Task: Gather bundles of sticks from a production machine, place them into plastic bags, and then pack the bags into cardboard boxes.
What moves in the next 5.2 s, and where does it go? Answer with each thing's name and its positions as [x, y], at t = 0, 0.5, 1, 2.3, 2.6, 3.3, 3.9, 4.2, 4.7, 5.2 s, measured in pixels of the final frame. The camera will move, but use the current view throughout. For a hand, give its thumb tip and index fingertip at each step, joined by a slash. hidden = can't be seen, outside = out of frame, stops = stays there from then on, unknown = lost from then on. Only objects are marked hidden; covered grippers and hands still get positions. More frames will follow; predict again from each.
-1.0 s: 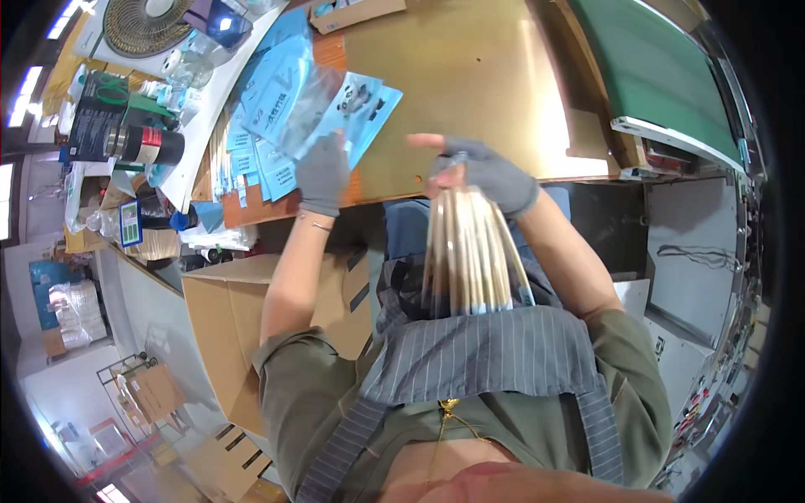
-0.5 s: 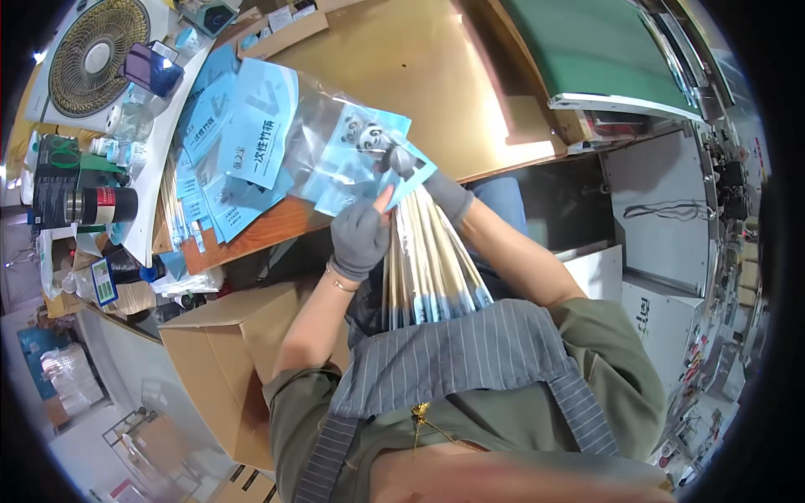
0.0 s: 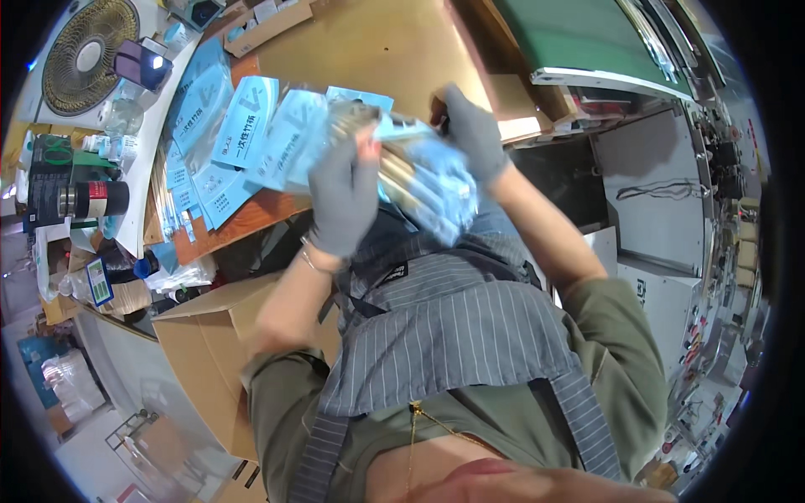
bundle of wrapped chopsticks: [405, 174] [430, 81] [405, 68] [198, 219] [145, 354] [285, 330] hidden hidden hidden hidden
blue and clear panda plastic bag: [330, 141] [397, 69] [396, 47] [206, 226] [177, 368] [282, 328] hidden hidden hidden hidden
loose bunch of wrapped chopsticks: hidden hidden hidden hidden hidden [453, 37] [453, 37] [453, 37] [427, 9] [414, 50]
left hand: [372, 151]/[374, 131] [293, 59]/[289, 64] [301, 20]/[299, 32] [238, 234]/[292, 152] [189, 355]/[195, 285] [250, 358]/[261, 359] [274, 251]/[260, 236] [372, 135]/[363, 118] [442, 33]/[401, 25] [372, 65]/[355, 58]
right hand: [426, 132]/[439, 118] outside outside [208, 316]/[190, 303] [176, 417]/[147, 408] [314, 181]/[304, 168] [360, 212]/[354, 203] [471, 133]/[482, 106] [443, 64]/[451, 47] [488, 114]/[493, 104]

